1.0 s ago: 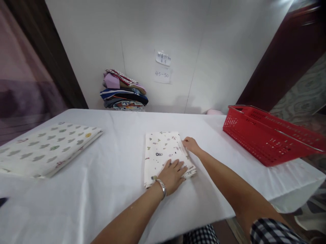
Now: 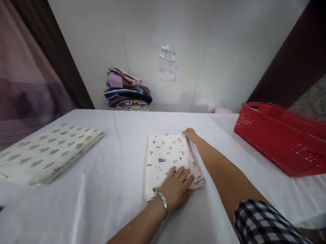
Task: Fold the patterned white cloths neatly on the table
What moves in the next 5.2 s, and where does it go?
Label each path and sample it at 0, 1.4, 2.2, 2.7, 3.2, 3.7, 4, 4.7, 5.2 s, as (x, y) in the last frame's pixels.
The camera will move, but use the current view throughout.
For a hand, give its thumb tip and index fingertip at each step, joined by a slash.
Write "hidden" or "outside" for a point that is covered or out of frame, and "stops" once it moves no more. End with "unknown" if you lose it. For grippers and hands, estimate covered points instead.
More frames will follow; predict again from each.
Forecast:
folded white cloth with small colorful prints: (170, 160) (169, 161) (171, 161) (171, 161) (173, 166) (174, 163) (182, 166) (182, 162) (186, 170)
left hand: (192, 192)/(195, 178) (192, 191)/(196, 178) (191, 190)/(195, 178) (178, 191)/(181, 177) (148, 205)/(146, 183) (154, 191)/(154, 178) (199, 233)/(198, 212) (153, 153)/(148, 149) (167, 172)/(162, 159)
right hand: (184, 134)/(184, 134) (170, 149)/(173, 139) (174, 158)/(174, 147) (190, 179)/(186, 167) (197, 185)/(191, 173) (201, 184)/(192, 175) (218, 164)/(209, 155) (196, 201)/(185, 191) (205, 190)/(196, 177)

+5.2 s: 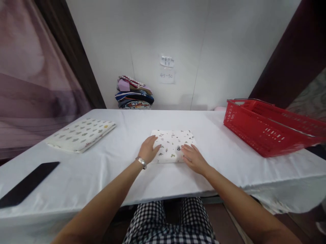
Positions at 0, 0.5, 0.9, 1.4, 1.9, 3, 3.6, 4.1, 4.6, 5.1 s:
folded white cloth with small colorful prints: (173, 145) (172, 145) (173, 146) (172, 147) (173, 146) (172, 147) (173, 148) (173, 150) (173, 149) (171, 134)
left hand: (158, 146)/(156, 139) (164, 142)/(162, 138) (164, 137)/(159, 133) (164, 137)/(159, 133) (164, 137)/(159, 133) (165, 136)/(160, 131) (166, 133)/(163, 131) (165, 136)/(166, 132) (163, 135)/(163, 130) (157, 143)/(159, 142)
right hand: (185, 157)/(180, 150) (188, 141)/(187, 139) (188, 131)/(190, 133) (190, 130)/(190, 134) (179, 132)/(181, 127) (180, 135)/(186, 130) (185, 135)/(184, 133) (186, 137)/(184, 133) (189, 132)/(185, 127) (194, 142)/(187, 138)

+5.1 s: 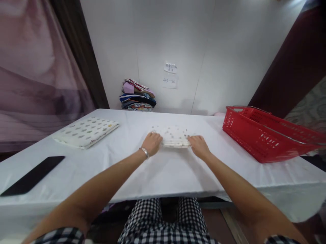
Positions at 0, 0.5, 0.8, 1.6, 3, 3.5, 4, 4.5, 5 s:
folded white cloth with small colorful prints: (172, 136) (171, 145) stops
left hand: (158, 144)/(160, 142) (162, 158)/(161, 153) (167, 155)/(168, 152) (166, 157)/(168, 157) (152, 155)/(153, 157) (167, 154)/(168, 147) (171, 164)/(171, 152) (167, 146)/(164, 140) (165, 147)/(162, 140)
right hand: (193, 145)/(187, 140) (191, 159)/(186, 155) (186, 156)/(184, 156) (187, 157)/(185, 157) (188, 156)/(186, 158) (188, 159)/(185, 159) (161, 148)/(162, 141) (171, 151)/(173, 144) (180, 140)/(183, 135)

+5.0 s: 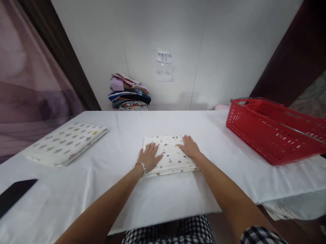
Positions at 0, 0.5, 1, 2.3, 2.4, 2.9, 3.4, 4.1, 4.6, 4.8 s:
folded white cloth with small colorful prints: (169, 153) (169, 153) (168, 154) (164, 156) (161, 157) (163, 161) (170, 159) stops
left hand: (162, 155)/(159, 145) (149, 151)/(145, 146) (148, 158)/(139, 151) (134, 159)/(131, 150) (132, 156)/(127, 148) (133, 158)/(128, 152) (142, 143)/(139, 140) (149, 164)/(149, 167) (147, 160)/(149, 167) (147, 158)/(149, 167)
right hand: (179, 144)/(183, 137) (188, 151)/(189, 144) (194, 162)/(194, 155) (181, 181)/(176, 173) (176, 188)/(170, 180) (176, 149)/(179, 143) unknown

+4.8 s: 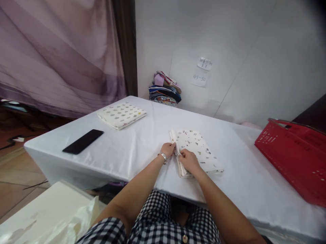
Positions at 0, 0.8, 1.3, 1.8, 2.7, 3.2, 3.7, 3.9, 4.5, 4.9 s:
left hand: (175, 143)/(175, 151) (175, 144)/(175, 148) (174, 140)/(175, 144) (173, 133)/(173, 140) (174, 132)/(171, 132) (171, 132)/(172, 131) (169, 131)/(170, 130) (175, 134)/(174, 130) (185, 152)/(187, 149) (189, 173)/(192, 166)
right hand: (181, 156)/(180, 156) (182, 153)/(181, 152) (178, 158)/(178, 154) (179, 157)/(177, 155) (178, 170)/(176, 164) (178, 170)/(176, 165) (177, 171)/(176, 166) (177, 170)/(176, 166) (208, 176)/(203, 171) (219, 170)/(217, 161)

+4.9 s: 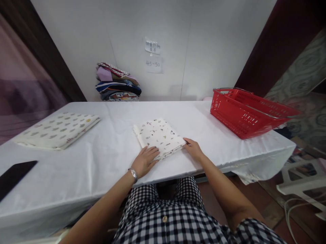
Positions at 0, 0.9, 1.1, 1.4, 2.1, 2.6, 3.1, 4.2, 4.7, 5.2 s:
folded white cloth with small colorful prints: (158, 138) (158, 137) (160, 138) (162, 135) (167, 133) (169, 135) (168, 135) (166, 138) (167, 137) (168, 136)
left hand: (158, 161)/(161, 153) (155, 163)/(159, 154) (160, 165)/(163, 154) (175, 165)/(179, 154) (145, 146)/(149, 141) (163, 144)/(163, 138) (166, 139)/(163, 132) unknown
right hand: (185, 146)/(183, 139) (177, 140)/(179, 135) (177, 139)/(176, 130) (178, 129)/(176, 124) (185, 147)/(176, 142) (172, 152)/(169, 142) (169, 135)/(171, 128) (175, 126)/(179, 122) (172, 134)/(175, 128) (174, 137)/(176, 132)

